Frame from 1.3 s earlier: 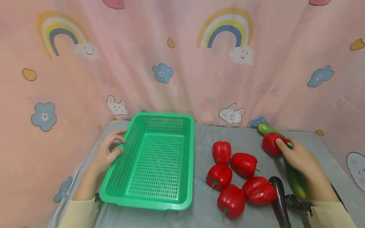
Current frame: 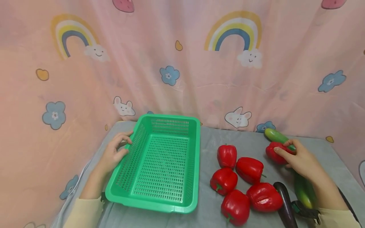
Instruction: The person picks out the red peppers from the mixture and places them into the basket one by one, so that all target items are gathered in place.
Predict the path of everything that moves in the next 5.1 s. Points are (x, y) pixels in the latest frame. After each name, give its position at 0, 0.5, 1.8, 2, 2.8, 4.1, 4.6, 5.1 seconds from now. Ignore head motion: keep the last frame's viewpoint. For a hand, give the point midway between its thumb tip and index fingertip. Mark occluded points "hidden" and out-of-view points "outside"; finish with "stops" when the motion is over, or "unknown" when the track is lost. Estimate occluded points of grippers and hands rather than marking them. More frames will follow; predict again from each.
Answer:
red bell pepper: (277, 153) (277, 154) (278, 150) (278, 144) (257, 126) (216, 112) (201, 105) (186, 101)
right hand: (285, 147) (284, 149) (283, 145) (282, 142) (261, 127) (220, 113) (205, 108) (190, 104)

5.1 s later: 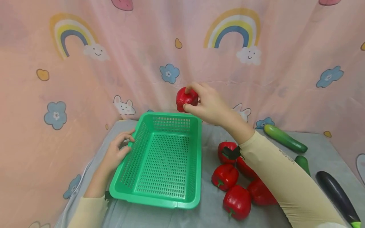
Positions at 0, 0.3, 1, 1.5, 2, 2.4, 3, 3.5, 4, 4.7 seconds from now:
red bell pepper: (186, 99) (178, 100) (162, 108) (155, 113) (151, 122) (151, 125) (152, 129) (153, 131) (154, 135) (154, 135)
right hand: (191, 102) (182, 102) (167, 108) (160, 113) (155, 123) (155, 126) (157, 131) (158, 134) (159, 137) (158, 137)

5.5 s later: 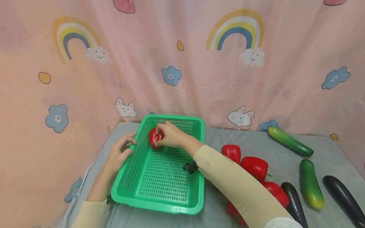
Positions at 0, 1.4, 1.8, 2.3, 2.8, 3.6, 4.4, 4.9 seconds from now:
right hand: (162, 139) (157, 138) (162, 139) (178, 139) (201, 143) (225, 146) (231, 147) (230, 152)

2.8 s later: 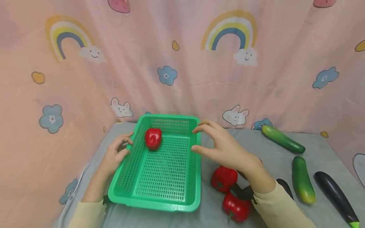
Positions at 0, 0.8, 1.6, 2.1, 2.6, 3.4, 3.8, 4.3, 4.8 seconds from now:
right hand: (197, 142) (220, 144) (226, 146) (225, 150) (226, 153) (227, 153) (226, 152) (225, 150) (224, 147)

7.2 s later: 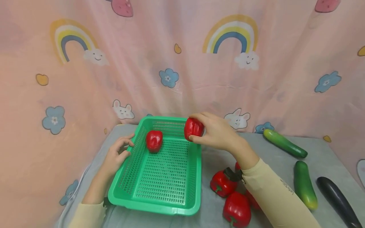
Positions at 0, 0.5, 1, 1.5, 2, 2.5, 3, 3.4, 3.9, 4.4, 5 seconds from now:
red bell pepper: (194, 129) (185, 129) (178, 131) (172, 135) (172, 138) (171, 140) stops
right hand: (195, 128) (186, 128) (178, 130) (173, 134) (172, 136) (172, 139) (171, 140) (169, 139) (169, 139) (169, 138) (169, 134)

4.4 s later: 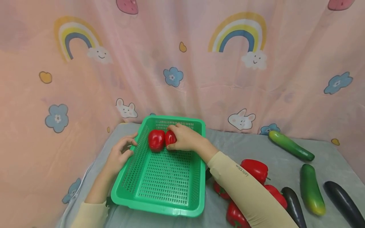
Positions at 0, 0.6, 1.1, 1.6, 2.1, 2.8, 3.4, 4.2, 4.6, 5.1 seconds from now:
right hand: (173, 138) (173, 134) (177, 130) (187, 130) (199, 134) (225, 142) (234, 161) (233, 172) (228, 177) (228, 180)

